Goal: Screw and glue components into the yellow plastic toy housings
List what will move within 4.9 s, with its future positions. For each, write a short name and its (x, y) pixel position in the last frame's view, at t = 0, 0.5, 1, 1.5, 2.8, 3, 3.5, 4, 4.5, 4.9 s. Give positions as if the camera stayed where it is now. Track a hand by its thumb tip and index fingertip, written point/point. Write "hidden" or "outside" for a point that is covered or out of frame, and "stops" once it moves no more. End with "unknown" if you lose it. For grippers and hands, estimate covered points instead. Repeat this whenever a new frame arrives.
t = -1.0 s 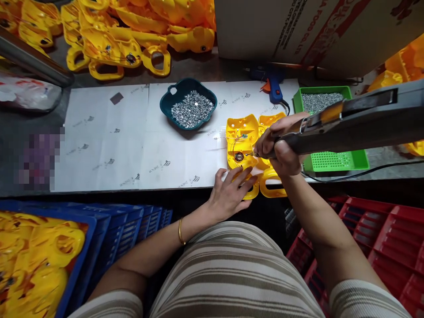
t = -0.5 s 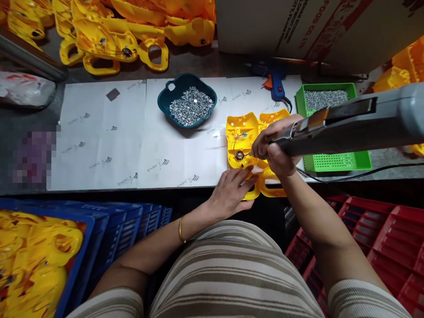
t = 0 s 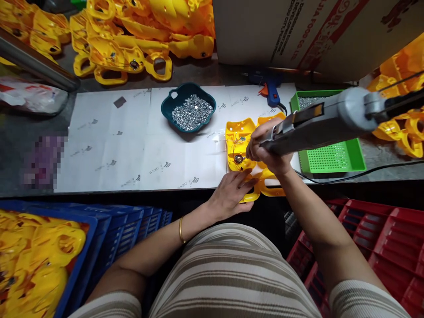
grey electric screwdriver: (321, 122) (361, 144) (354, 148) (341, 168) (337, 171) (335, 171) (338, 171) (338, 173) (332, 169) (321, 130)
small silver screw: hidden hidden (196, 108) (246, 171) (247, 175) (247, 175) (243, 180) (247, 178) (242, 184) hidden
left hand: (250, 198)/(258, 179) (197, 117)/(193, 108) (197, 109)/(194, 107) (242, 174)/(243, 169) (242, 182)/(244, 173) (242, 182)/(245, 173) (248, 187)/(247, 169) (244, 183)/(250, 179) (243, 184)/(243, 171) (245, 178)/(226, 149)
right hand: (253, 151)/(253, 137) (327, 157)/(323, 141) (323, 162)/(320, 143) (335, 174)/(326, 152) (319, 180)/(316, 164) (314, 181)/(310, 165) (320, 181)/(311, 169) (316, 183)/(312, 172) (296, 189)/(287, 169) (261, 152)/(257, 135)

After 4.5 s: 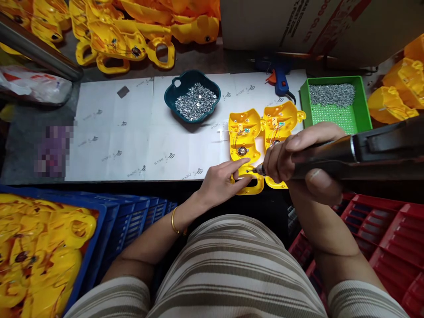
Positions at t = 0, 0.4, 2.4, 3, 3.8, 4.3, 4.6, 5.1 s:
grey electric screwdriver: (351, 152) (337, 113) hidden outside outside stops
blue hot glue gun: (278, 71) (278, 71) (278, 71) (278, 71) (277, 63) (296, 55) (321, 123) (328, 170)
yellow toy housing with handle: (244, 151) (244, 151) (243, 150) (244, 147) (211, 131) (212, 131) (212, 130) (218, 130)
yellow toy housing with handle: (279, 142) (279, 142) (279, 142) (301, 139) (243, 147) (235, 153) (238, 153) (241, 159)
left hand: (248, 175)/(247, 163) (250, 170)/(230, 140) (244, 164)/(237, 146) (258, 194)/(272, 175) (215, 179)/(216, 165) (201, 183)/(207, 170) (242, 160)/(235, 126) (250, 159)/(258, 134)
right hand: (307, 176)/(298, 155) (268, 140)/(264, 123) unknown

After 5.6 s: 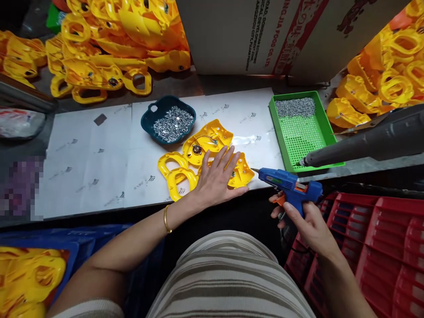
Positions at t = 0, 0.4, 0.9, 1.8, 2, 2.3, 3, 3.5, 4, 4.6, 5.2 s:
blue hot glue gun: (290, 185) (286, 184) (286, 184) (288, 177) (283, 155) (262, 134) (257, 135) (259, 136) (258, 135) (260, 113) (246, 86)
left hand: (245, 187)/(239, 154) (246, 187)/(239, 154) (247, 187)/(241, 155) (245, 189)/(239, 155) (241, 177)/(233, 148) (230, 149)/(215, 119) stops
right hand: (283, 204)/(275, 199) (279, 202)/(274, 202) (279, 202)/(278, 204) (289, 195)/(280, 197) (276, 172)/(268, 176) (257, 146)/(256, 148) (252, 148)/(253, 155) (254, 149)/(259, 158) (254, 149)/(261, 158) (255, 123)/(252, 130) (241, 89)/(248, 96)

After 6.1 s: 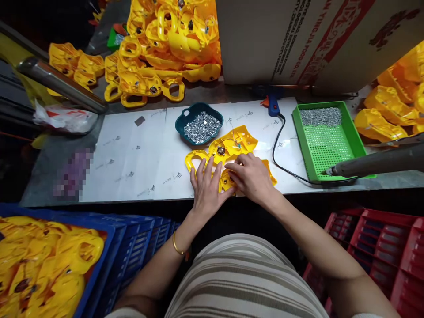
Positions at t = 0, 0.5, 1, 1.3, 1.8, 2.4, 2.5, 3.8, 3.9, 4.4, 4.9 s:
left hand: (232, 186)/(221, 164) (230, 182)/(222, 162) (228, 170)/(226, 167) (230, 168)/(230, 166) (229, 173)/(229, 172) (231, 175)/(232, 168) (241, 175)/(245, 166) (264, 176)/(262, 178) (264, 175)/(261, 178) (265, 175)/(262, 179) (256, 185)/(254, 185)
right hand: (230, 172)/(227, 169) (232, 170)/(229, 169) (235, 168)/(230, 164) (235, 172)/(228, 164) (241, 166)/(240, 165) (244, 167)/(242, 166) (251, 172)/(249, 171) (275, 181)/(269, 173) (274, 182)/(268, 172) (272, 178)/(266, 170) (262, 185)/(257, 178)

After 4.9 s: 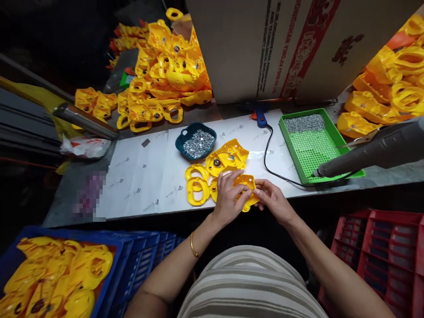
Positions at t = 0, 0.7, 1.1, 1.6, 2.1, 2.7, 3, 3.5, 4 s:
yellow toy housing with handle: (217, 163) (217, 163) (217, 163) (217, 163) (218, 163) (216, 164) (213, 164) (208, 169) (219, 197)
yellow toy housing with handle: (223, 189) (222, 194) (220, 192) (220, 192) (220, 192) (220, 192) (220, 192) (220, 192) (219, 207)
left hand: (249, 192)/(249, 192) (250, 189)/(249, 172) (228, 176)/(229, 172) (236, 145)/(238, 145) (237, 147)/(236, 150) (237, 149)/(236, 153) (234, 148)/(235, 150) (234, 152)/(227, 132) (228, 194)/(226, 164)
right hand: (253, 191)/(251, 185) (245, 172)/(246, 169) (218, 136)/(221, 139) (237, 142)/(239, 144) (245, 148)/(240, 153) (239, 147)/(238, 155) (233, 145)/(237, 151) (228, 148)/(231, 149) (238, 178)/(236, 178)

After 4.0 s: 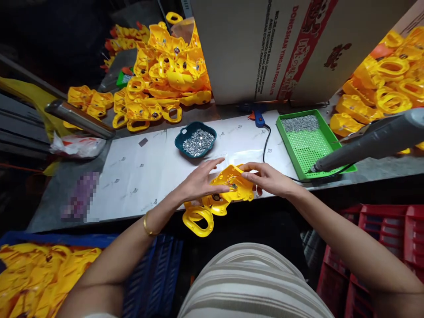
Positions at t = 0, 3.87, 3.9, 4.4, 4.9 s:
yellow toy housing with handle: hidden hidden hidden outside (55, 246)
left hand: (230, 191)/(226, 162) outside outside outside outside
right hand: (240, 174)/(238, 175) (137, 206)/(130, 200) (128, 219)/(118, 214) (84, 297)/(98, 288) (64, 244)/(80, 233)

